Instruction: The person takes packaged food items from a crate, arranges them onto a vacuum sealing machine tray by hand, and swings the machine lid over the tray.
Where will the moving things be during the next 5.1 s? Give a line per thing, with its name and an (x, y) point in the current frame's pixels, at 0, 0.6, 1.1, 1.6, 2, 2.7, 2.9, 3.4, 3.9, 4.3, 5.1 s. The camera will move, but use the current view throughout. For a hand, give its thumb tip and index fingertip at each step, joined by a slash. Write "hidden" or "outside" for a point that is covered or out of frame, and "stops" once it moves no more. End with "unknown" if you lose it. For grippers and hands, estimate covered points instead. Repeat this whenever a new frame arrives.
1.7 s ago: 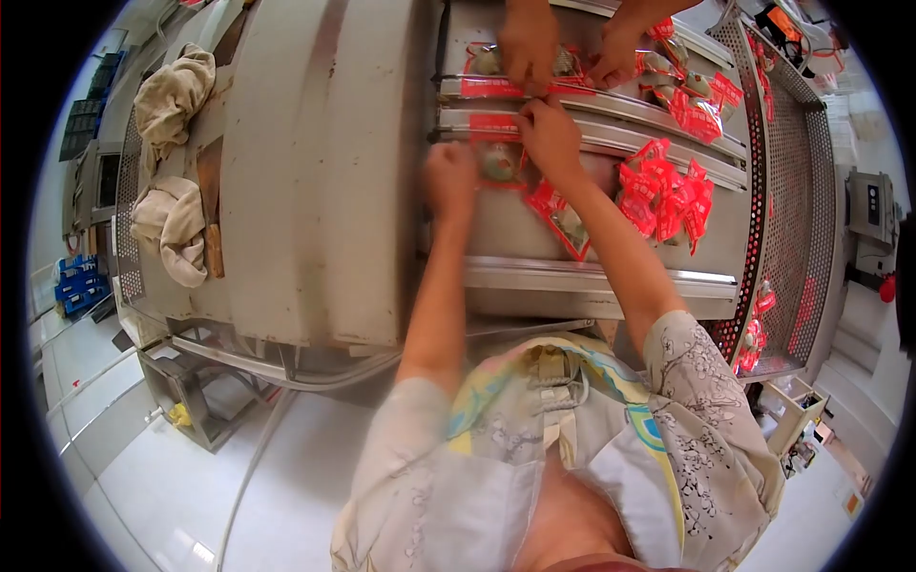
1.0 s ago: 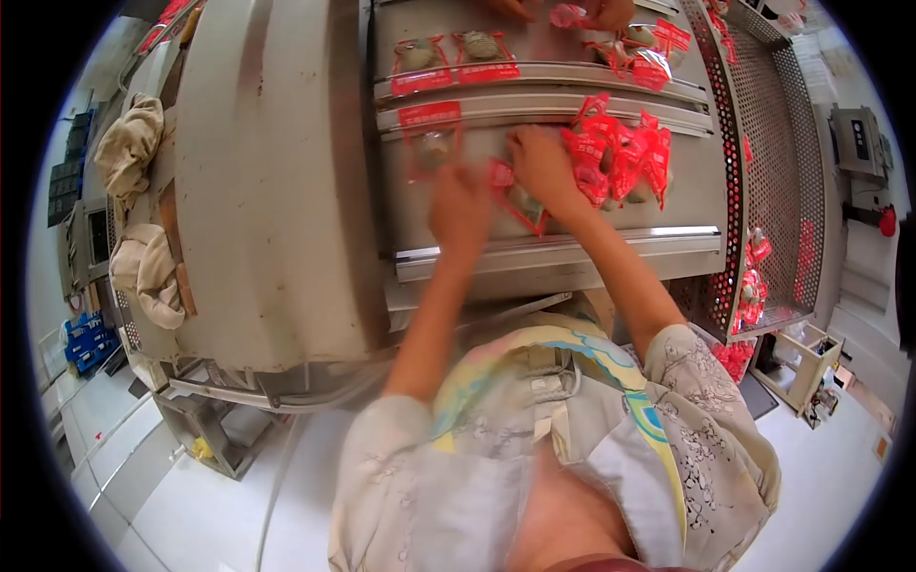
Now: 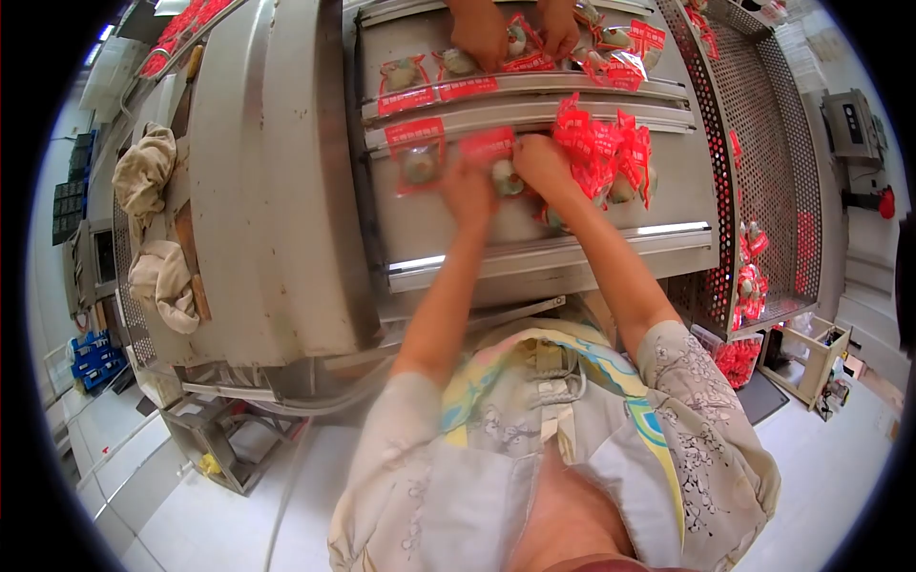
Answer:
red and clear egg packet: (498, 166) (507, 170) (508, 168) (503, 165) (502, 163) (488, 149) stops
red and clear egg packet: (555, 213) (555, 213) (555, 213) (555, 213) (555, 213) (555, 213) (555, 213) (560, 205) (540, 226) (529, 243) (442, 223)
left hand: (472, 158)/(479, 166) (470, 169)/(477, 169) (475, 172)/(480, 171) (474, 169)/(476, 170) (483, 159)/(467, 153) (500, 174)/(500, 145) (496, 170)/(494, 142) (515, 183)/(504, 154) (535, 202)/(531, 233) (520, 253)/(517, 255) (426, 251)/(412, 241)
right hand: (515, 144)/(522, 151) (505, 140)/(515, 154) (510, 137)/(516, 143) (509, 132)/(509, 137) (513, 136)/(515, 139) (512, 116)/(518, 109) (505, 110)/(513, 104) (537, 148)/(551, 142) (547, 254)/(554, 245) (540, 250)/(543, 268) (465, 246)/(479, 237)

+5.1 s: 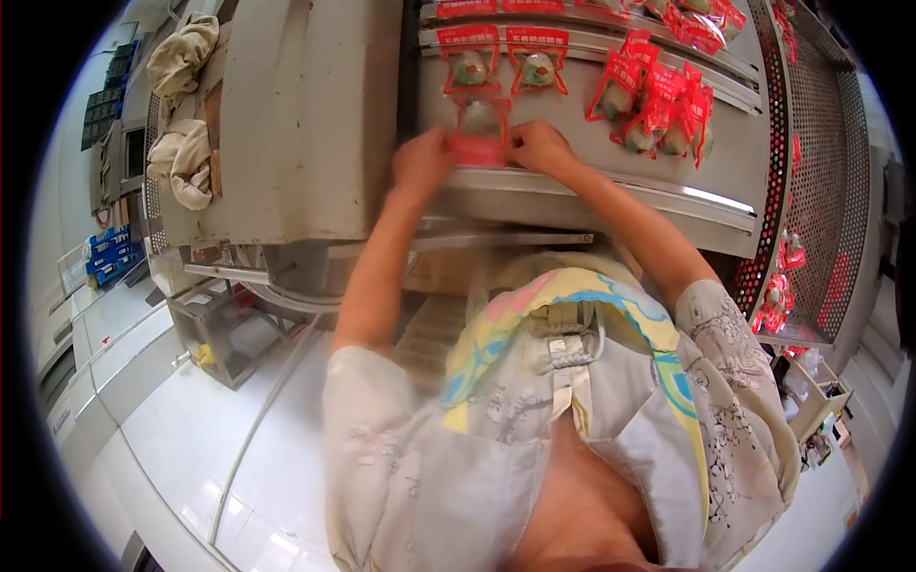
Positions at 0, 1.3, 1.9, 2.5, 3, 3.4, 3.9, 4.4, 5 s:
red and clear egg packet: (479, 129) (480, 138) (465, 145) stops
red and clear egg packet: (615, 90) (615, 90) (615, 90) (613, 100) (576, 145) (546, 137) (541, 135) (544, 141) (536, 144)
left hand: (457, 153)/(445, 141) (463, 174)/(462, 166) (472, 182)/(485, 172) (573, 136)/(573, 138) (565, 136)/(567, 143) (527, 155)/(524, 142) (511, 154)/(515, 114) (511, 144)/(508, 114) (521, 181)/(528, 169)
right hand: (498, 156)/(516, 152) (494, 148)/(506, 147) (491, 143)/(495, 130) (611, 88)/(618, 83) (605, 136)/(603, 165) (566, 156)/(582, 163) (557, 165)/(581, 164) (564, 154)/(574, 157) (649, 123)/(669, 112)

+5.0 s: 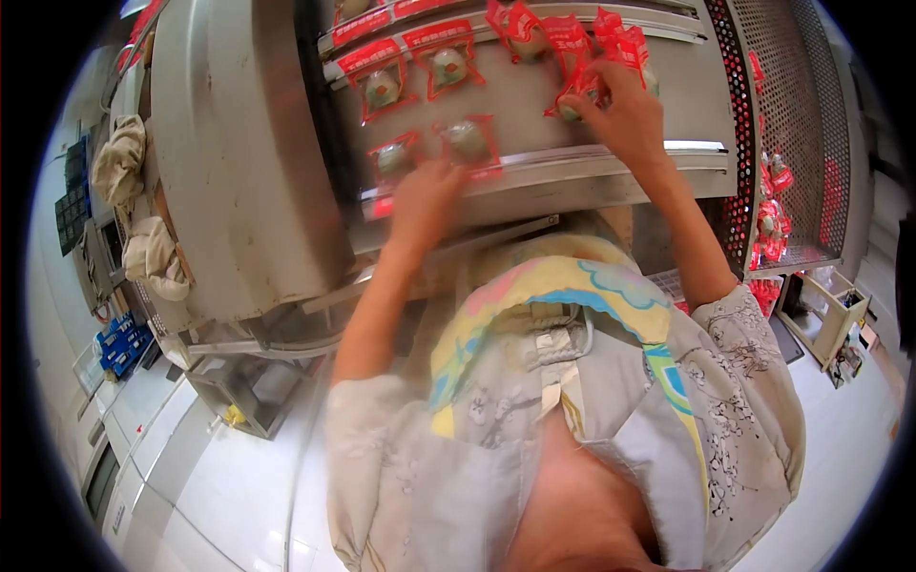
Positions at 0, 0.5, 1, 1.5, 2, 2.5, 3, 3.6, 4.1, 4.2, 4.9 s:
red and clear egg packet: (577, 97) (572, 138) (569, 142) (533, 115) (539, 132) (539, 142) stops
red and clear egg packet: hidden (613, 87) (613, 87) (613, 87) (613, 87) (614, 88) (660, 81) (680, 137) (693, 107) (688, 105) (691, 119)
left hand: (458, 190)/(462, 176) (555, 124)/(564, 146) (568, 142)/(563, 142) (511, 140)/(509, 102) (510, 142)/(497, 115) (541, 192)/(546, 170) (647, 93)/(673, 129) (694, 134)/(693, 145) (691, 129)/(678, 126) (687, 128)/(669, 117) (671, 131)/(664, 106)
right hand: (573, 92)/(593, 72) (587, 174)/(589, 172) (591, 144)/(596, 155) (566, 133)/(579, 130) (569, 138)/(580, 137) (629, 102)/(635, 94) (685, 85)/(686, 86) (697, 137)/(696, 157) (716, 123)/(718, 129) (710, 121)/(713, 123) (710, 135)/(712, 134)

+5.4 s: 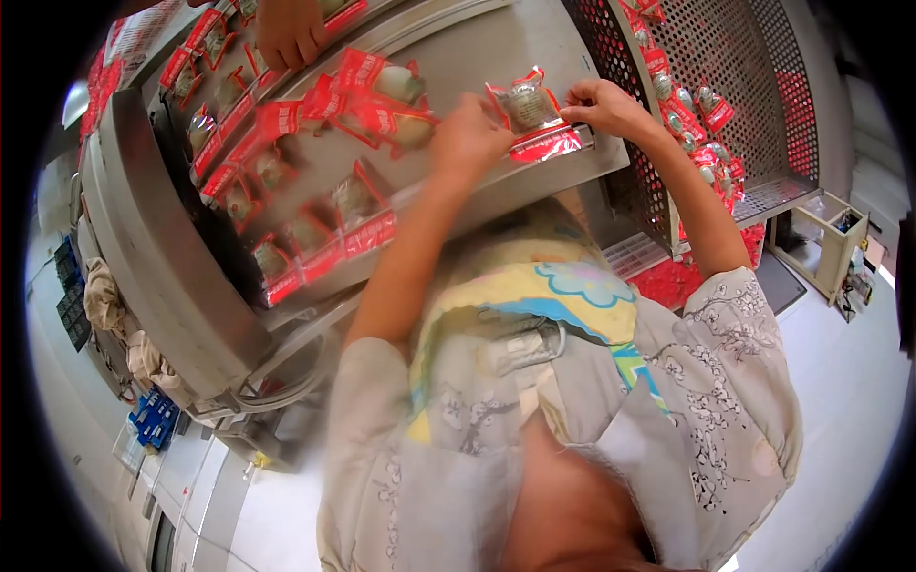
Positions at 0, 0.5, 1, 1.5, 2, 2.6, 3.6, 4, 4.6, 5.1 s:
red and clear egg packet: (531, 116) (506, 119) (506, 119) (506, 119) (506, 119) (506, 119) (486, 130) (500, 132) stops
red and clear egg packet: (398, 126) (397, 123) (441, 150) (453, 148) (435, 136) (444, 152) (439, 163) stops
red and clear egg packet: (291, 119) (291, 119) (291, 119) (291, 119) (291, 119) (291, 119) (291, 119) (296, 107) (298, 116) (328, 132)
red and clear egg packet: (332, 104) (332, 104) (332, 104) (332, 104) (332, 104) (332, 104) (332, 104) (351, 101) (351, 59) (351, 59)
left hand: (501, 129)/(481, 109) (442, 163)/(440, 160) (408, 154)/(416, 161) (423, 170)/(421, 167) (412, 174)/(391, 154) (412, 187)/(397, 166) (390, 175)/(374, 160) (306, 112)/(289, 113) (293, 125)/(293, 121) (291, 138)/(312, 145)
right hand: (562, 113)/(570, 110) (420, 128)/(424, 99) (445, 151)/(457, 169) (452, 147)/(466, 153) (458, 148)/(474, 138) (478, 154)/(490, 143) (450, 163)/(441, 110) (353, 95)/(339, 59) (308, 111)/(314, 106) (326, 112)/(349, 116)

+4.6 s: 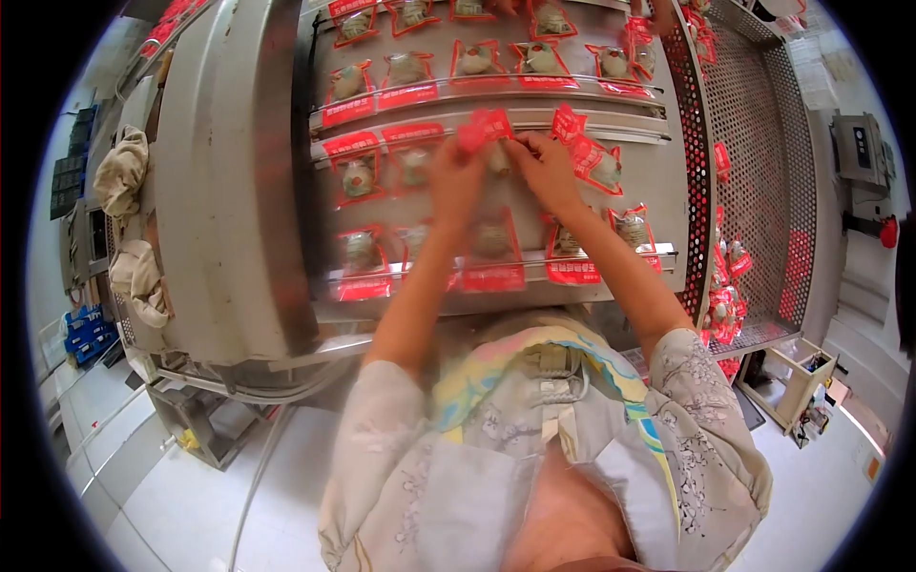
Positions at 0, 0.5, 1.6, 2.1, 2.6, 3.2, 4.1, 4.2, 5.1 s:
red and clear egg packet: (490, 140) (494, 169) (478, 142) stops
red and clear egg packet: (568, 129) (568, 129) (568, 129) (573, 134) (573, 142) (554, 137) (556, 169) (553, 172) (559, 147)
red and clear egg packet: (598, 164) (598, 164) (598, 164) (606, 170) (636, 168) (690, 168) stops
left hand: (484, 145)/(479, 141) (464, 154)/(472, 171) (490, 182)/(494, 150) (563, 141)/(553, 117) (553, 137)/(549, 134) (537, 133)/(534, 139) (536, 150)/(539, 156) (530, 155)/(535, 161) (575, 173)/(568, 139)
right hand: (511, 145)/(511, 142) (506, 152)/(518, 166) (496, 124)/(504, 108) (596, 170)/(610, 138) (592, 150)/(601, 130) (577, 138)/(581, 123) (578, 146)/(569, 159) (572, 149)/(570, 163) (583, 136)/(587, 132)

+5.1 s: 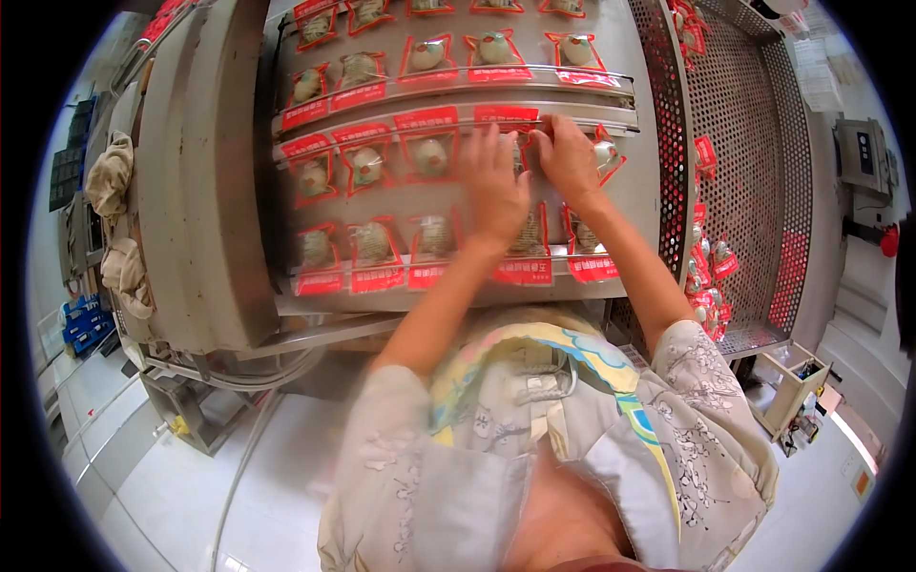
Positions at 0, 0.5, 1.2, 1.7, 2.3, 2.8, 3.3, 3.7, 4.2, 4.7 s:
red and clear egg packet: (601, 157) (601, 157) (625, 139) (595, 161) (584, 134) (571, 132) (565, 138) stops
steel vacuum sealer lid: (176, 189) (176, 189) (176, 189) (176, 189) (176, 189) (176, 189) (176, 189) (176, 189) (176, 189) (179, 222)
left hand: (520, 169)/(509, 134) (515, 155)/(507, 125) (558, 133)/(551, 110) (544, 148)/(548, 159) (586, 171)/(577, 136) (577, 183)/(587, 156) (549, 290)/(547, 265) (540, 286)/(549, 276) (468, 361)/(469, 356) (329, 402)/(330, 400)
right hand: (532, 129)/(538, 125) (533, 113)/(538, 109) (605, 130)/(597, 129) (596, 143)/(597, 155) (605, 133)/(605, 128) (583, 103)/(593, 104) (602, 206)/(612, 187) (581, 285)/(571, 273) (531, 335)/(523, 328) (201, 420)/(180, 413)

